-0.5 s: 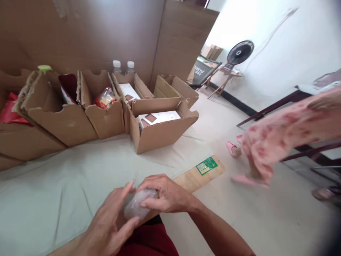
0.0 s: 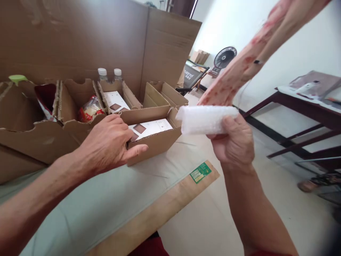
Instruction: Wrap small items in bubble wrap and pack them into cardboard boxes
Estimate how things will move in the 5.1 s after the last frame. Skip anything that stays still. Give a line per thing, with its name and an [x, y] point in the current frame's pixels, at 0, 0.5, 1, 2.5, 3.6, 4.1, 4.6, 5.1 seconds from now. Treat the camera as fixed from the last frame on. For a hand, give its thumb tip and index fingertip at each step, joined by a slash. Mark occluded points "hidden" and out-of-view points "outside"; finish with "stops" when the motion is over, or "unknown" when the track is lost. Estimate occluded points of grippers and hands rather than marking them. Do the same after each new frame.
bubble wrap sheet: [208, 119] [208, 117] [139, 127] [123, 145] [25, 191] [47, 197] hidden hidden
cardboard box holding a white carton: [152, 134] [154, 133] [150, 137] [150, 145] [100, 165] [85, 184] [181, 150] [167, 137]
left hand: [144, 147]/[129, 146] [136, 150]/[129, 148] [128, 148]/[128, 151] unknown
right hand: [222, 115]/[220, 113] [221, 112]/[219, 113] [143, 119]/[148, 119] [170, 157]/[168, 147] [133, 197]/[137, 177] [142, 212]/[142, 147] [187, 176]/[216, 159] [162, 159]/[197, 149]

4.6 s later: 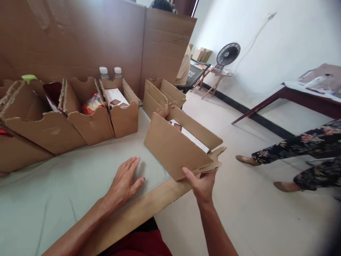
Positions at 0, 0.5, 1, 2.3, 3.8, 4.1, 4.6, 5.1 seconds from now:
cardboard box holding a white carton: [180, 144] [166, 132] [162, 122] [149, 90] stops
cardboard box holding a white carton: [120, 108] [120, 108] [120, 108] [123, 111] [140, 125] stops
left hand: [140, 176]/[140, 158] [140, 181]/[142, 170] [139, 182]/[142, 170] [135, 180]/[139, 170] [56, 249]/[68, 217] outside outside outside
right hand: [183, 165]/[212, 149] [160, 150]/[193, 140] [153, 137]/[183, 126] [127, 117]/[123, 115] [95, 185]/[99, 181] outside outside outside

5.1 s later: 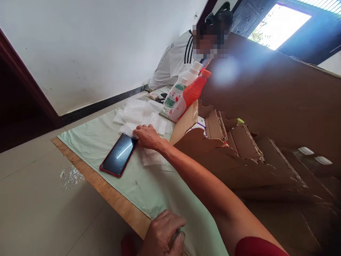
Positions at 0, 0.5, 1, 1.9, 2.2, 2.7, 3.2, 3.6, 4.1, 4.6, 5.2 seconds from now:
bubble wrap sheet: [136, 124] [157, 105] [217, 230] outside outside outside [209, 249] outside outside [242, 253] [238, 247]
left hand: [181, 235]/[188, 230] [181, 235]/[188, 231] [151, 222]/[168, 192] [236, 229]/[235, 207] outside outside outside [226, 216]/[226, 213] [224, 216]/[224, 213] outside/[232, 247] outside/[231, 238]
right hand: [138, 138]/[136, 136] [169, 106]/[166, 112] outside outside outside [228, 193]/[230, 190] [231, 194]/[231, 191] outside outside outside outside

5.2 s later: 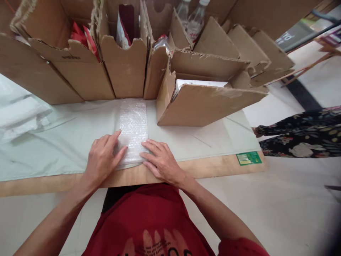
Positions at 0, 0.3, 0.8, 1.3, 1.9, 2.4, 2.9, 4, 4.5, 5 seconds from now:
cardboard box holding a white carton: [205, 94] [205, 94] [205, 94] [205, 94] [205, 94] [205, 94] [205, 94] [202, 103] [202, 106] [208, 103]
bubble wrap sheet: [133, 134] [134, 135] [133, 135] [138, 136] [139, 137] [137, 145] [136, 161] [210, 61] [182, 88] [177, 97]
left hand: [124, 147]/[122, 132] [124, 161]/[130, 153] [126, 154]/[125, 144] [129, 145]/[129, 136] [130, 138]/[131, 129] [128, 145]/[129, 136] [127, 161]/[134, 152] [180, 107]/[192, 106] [177, 110]/[188, 109] [180, 113]/[167, 78]
right hand: [145, 163]/[139, 157] [144, 157]/[139, 156] [145, 158]/[140, 155] [145, 158]/[141, 149] [146, 153]/[143, 146] [144, 148]/[143, 138] [145, 170]/[142, 153] [238, 53]/[215, 68] [190, 90]/[178, 99] [186, 95]/[172, 93]

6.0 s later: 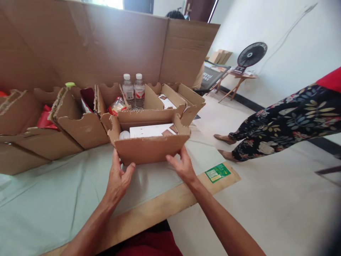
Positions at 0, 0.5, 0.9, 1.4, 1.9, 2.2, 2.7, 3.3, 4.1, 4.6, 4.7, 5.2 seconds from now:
cardboard box holding a white carton: [150, 141] [137, 139] [98, 160] [115, 160] [166, 142] [156, 135] [138, 103] stops
bubble wrap sheet: [124, 135] [99, 134] [64, 158] [91, 159] hidden hidden hidden hidden hidden hidden hidden hidden
cardboard box holding a snack packet: [113, 107] [113, 107] [113, 107] [113, 107] [113, 107] [113, 107] [113, 107] [113, 107] [113, 107] [113, 107] [119, 117] [138, 153]
left hand: [134, 163]/[122, 145] [110, 175]/[96, 156] [81, 187]/[66, 172] [97, 195]/[91, 180] [134, 174]/[129, 154] [132, 176]/[133, 157] [132, 177]/[136, 161] [133, 179]/[138, 165] [132, 179]/[138, 166] [104, 156]/[100, 149] [104, 155]/[99, 148] [67, 192]/[63, 184]
right hand: [166, 157]/[171, 142] [153, 160]/[162, 141] [132, 180]/[137, 162] [150, 185]/[151, 144] [168, 170]/[195, 151] [157, 163]/[187, 149] [141, 147]/[157, 132] [135, 151]/[134, 138] [124, 130]/[121, 120] [122, 130]/[122, 132] [116, 131]/[118, 118] [160, 172]/[154, 176]

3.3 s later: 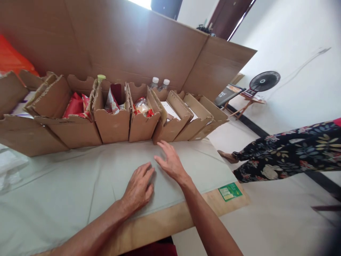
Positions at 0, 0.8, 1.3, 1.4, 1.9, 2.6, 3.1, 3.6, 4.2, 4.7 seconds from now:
cardboard box holding a snack packet: [143, 114] [143, 114] [143, 114] [146, 119] [171, 163] [153, 144] [148, 142] [159, 136] [155, 136] [155, 136]
left hand: [148, 184]/[155, 171] [148, 184]/[155, 172] [126, 156]/[122, 147] [126, 155]/[121, 146] [91, 188]/[84, 179] [134, 171]/[123, 148] [127, 171]/[118, 155] [127, 175]/[114, 155] [83, 252]/[94, 240] [1, 236]/[11, 223]
right hand: [155, 156]/[155, 142] [154, 134]/[150, 123] [152, 134]/[150, 135] [146, 133]/[149, 121] [195, 186]/[186, 189] [174, 164]/[173, 154] [168, 160]/[166, 159] [166, 163]/[166, 161] [107, 241]/[91, 232] outside

